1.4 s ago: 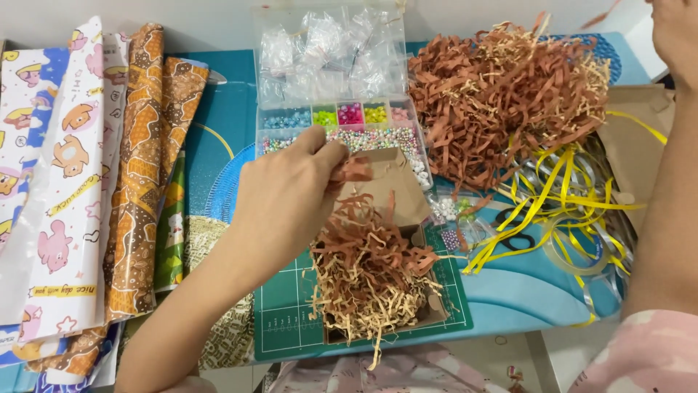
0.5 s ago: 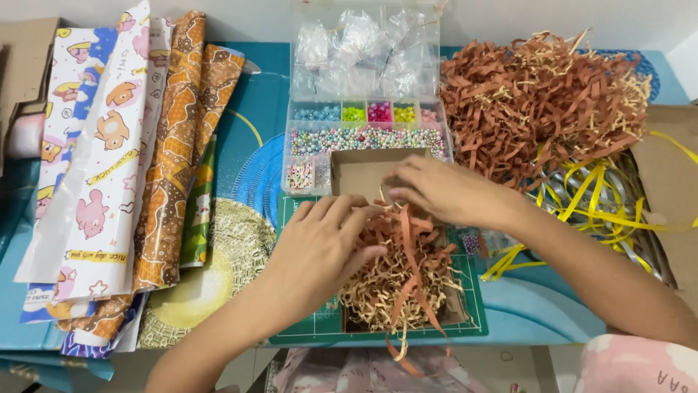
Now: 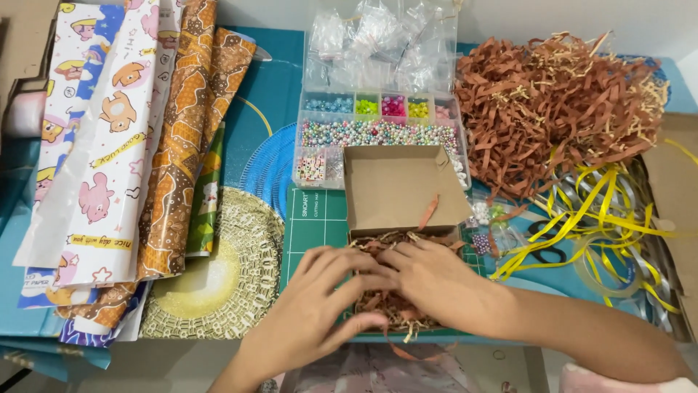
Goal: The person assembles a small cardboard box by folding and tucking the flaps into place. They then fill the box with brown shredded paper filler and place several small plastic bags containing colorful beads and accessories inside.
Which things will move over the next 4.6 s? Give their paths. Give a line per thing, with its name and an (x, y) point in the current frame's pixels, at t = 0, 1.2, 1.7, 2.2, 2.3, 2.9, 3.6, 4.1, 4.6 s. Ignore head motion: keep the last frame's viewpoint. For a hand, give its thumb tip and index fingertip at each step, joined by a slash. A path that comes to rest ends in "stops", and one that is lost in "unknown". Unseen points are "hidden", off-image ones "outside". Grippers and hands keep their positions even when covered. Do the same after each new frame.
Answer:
small cardboard box: (404, 231) (408, 238) (407, 238) (413, 242) stops
bunch of brown shredded paper filler: (401, 278) (412, 278) (411, 284) stops
left hand: (382, 319)/(385, 283) (403, 374)/(416, 341) (402, 279)/(403, 269) (383, 300)/(378, 247) (386, 297)/(379, 248) (357, 285)/(350, 258) (386, 310)/(384, 281) (366, 325)/(371, 308) (363, 333)/(371, 325)
right hand: (395, 286)/(371, 267) (466, 265)/(463, 231) (441, 286)/(431, 272) (469, 326)/(461, 293) (469, 326)/(463, 315) (436, 302)/(419, 274) (486, 280)/(469, 260) (503, 289)/(497, 297) (498, 288)/(508, 285)

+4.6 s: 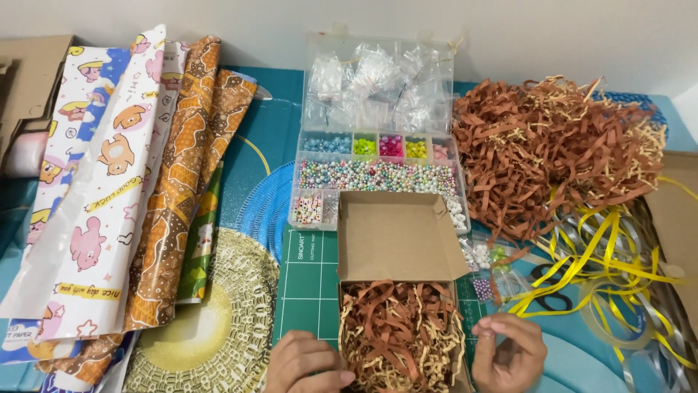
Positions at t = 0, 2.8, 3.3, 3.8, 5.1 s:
bunch of brown shredded paper filler: (400, 333) (400, 333) (400, 333) (400, 333) (406, 312)
left hand: (343, 378)/(351, 369) (322, 354)/(332, 370) unknown
right hand: (487, 327)/(496, 324) (475, 339)/(476, 348) (462, 345)/(471, 340) (470, 342)/(469, 331) (438, 309)/(419, 264)

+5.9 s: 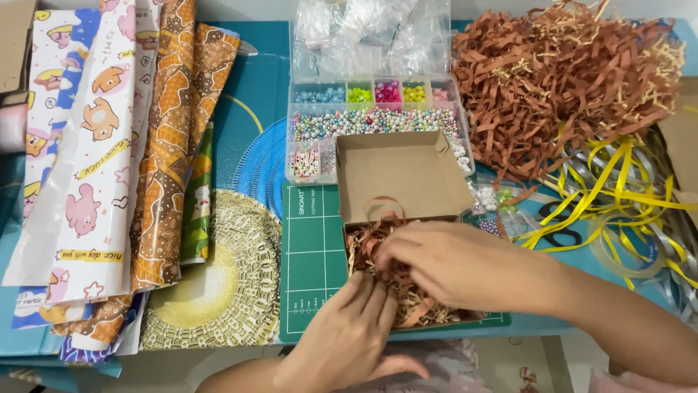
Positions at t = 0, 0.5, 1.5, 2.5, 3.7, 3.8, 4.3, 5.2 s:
small cardboard box: (405, 224) (402, 227) (409, 237) (415, 244) (415, 231) (413, 230) (412, 224) (414, 229)
bunch of brown shredded paper filler: (401, 275) (405, 277) (409, 288) (409, 296) (417, 279) (417, 279) (407, 276) (416, 289)
left hand: (431, 381)/(381, 302) (416, 380)/(396, 294) (403, 340)/(397, 289) (429, 364)/(388, 332) (389, 362)/(363, 259) (395, 355)/(369, 260) (342, 329)/(340, 254) (372, 333)/(380, 282)
right hand: (408, 273)/(387, 267) (422, 251)/(398, 251) (455, 289)/(445, 279) (425, 293)/(401, 275) (468, 233)/(463, 221) (469, 228)/(459, 224) (423, 272)/(402, 267) (404, 282)/(379, 261)

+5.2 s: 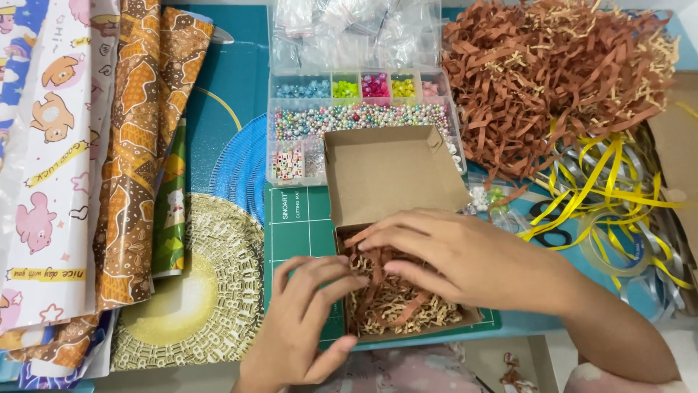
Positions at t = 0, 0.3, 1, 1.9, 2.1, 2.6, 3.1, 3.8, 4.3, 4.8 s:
small cardboard box: (398, 224) (391, 226) (370, 215) (372, 231) (369, 227) (375, 225) (349, 207) (361, 198) (355, 194) (364, 195)
bunch of brown shredded paper filler: (401, 286) (388, 276) (375, 259) (372, 243) stops
small bag of pink beads: hidden hidden (449, 207) (449, 207) (449, 207) (451, 198) (465, 196) (393, 218) stops
left hand: (355, 337)/(363, 281) (383, 354)/(368, 300) (403, 340)/(381, 280) (379, 358)/(350, 269) (376, 340)/(341, 267) (384, 348)/(347, 272) (378, 314)/(353, 263) (364, 316)/(356, 298) (359, 315)/(360, 299) (364, 316)/(364, 302)
right hand: (388, 280)/(362, 258) (452, 254)/(442, 251) (396, 298)/(389, 273) (425, 311)/(414, 248) (418, 343)/(399, 283) (458, 194)/(469, 182) (485, 192)/(485, 182) (419, 200)/(405, 178) (483, 179)/(474, 162) (499, 190)/(492, 189)

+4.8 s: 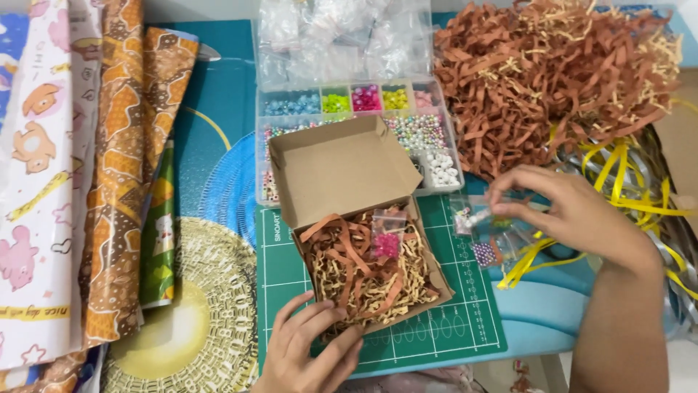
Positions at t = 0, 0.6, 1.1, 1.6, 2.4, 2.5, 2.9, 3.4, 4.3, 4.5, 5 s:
small bag of white beads: (476, 217) (330, 265) (341, 259) stops
small bag of letter beads: (461, 223) (461, 223) (461, 223) (453, 232) (351, 320) (351, 300) (361, 292) stops
small bag of green beads: (501, 219) (501, 219) (501, 219) (501, 219) (501, 219) (501, 219) (503, 207) (507, 205) (405, 279) (406, 279) (406, 273)
left hand: (361, 345)/(360, 331) (349, 342)/(345, 327) (352, 343)/(355, 329) (348, 342)/(353, 331) (342, 341)/(333, 325) (343, 342)/(335, 323) (339, 339)/(336, 325) (340, 332)/(341, 325) (358, 341)/(360, 326) (360, 344)/(363, 327) (352, 337)/(355, 325)
right hand: (495, 212)/(488, 210) (305, 255)/(301, 246) (458, 197)/(456, 184) (460, 226)/(463, 212) (355, 337)/(353, 310) (382, 311)/(374, 289) (517, 196)/(505, 192) (497, 212)/(505, 184) (430, 286)/(421, 289) (441, 297)/(422, 297) (503, 260)/(504, 234)

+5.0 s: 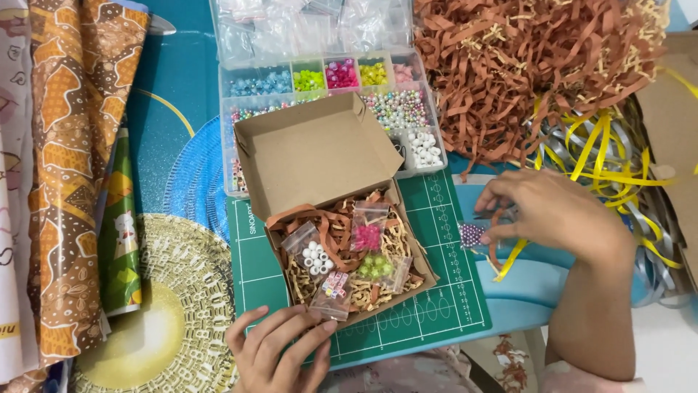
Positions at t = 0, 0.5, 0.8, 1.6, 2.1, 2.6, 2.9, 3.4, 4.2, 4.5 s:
small bag of purple beads: (473, 235) (478, 236) (497, 231) (477, 233) (473, 230) (495, 229) (508, 208) (378, 345) (361, 295) (343, 263)
left hand: (329, 336)/(332, 324) (331, 332)/(334, 324) (329, 328)/(330, 319) (331, 326)/(333, 316) (333, 326)/(336, 316) (331, 328)/(335, 318) (332, 328)/(334, 317) (365, 381)/(368, 292) (329, 367)/(304, 293) (318, 342)/(322, 308)
right hand: (481, 244)/(481, 217) (498, 259)/(498, 238) (547, 230)/(542, 233) (492, 230)/(505, 220) (482, 228)/(491, 219) (501, 233)/(504, 222) (496, 220)/(501, 206) (392, 352)/(397, 340) (378, 285)/(362, 272) (360, 270)/(354, 264)

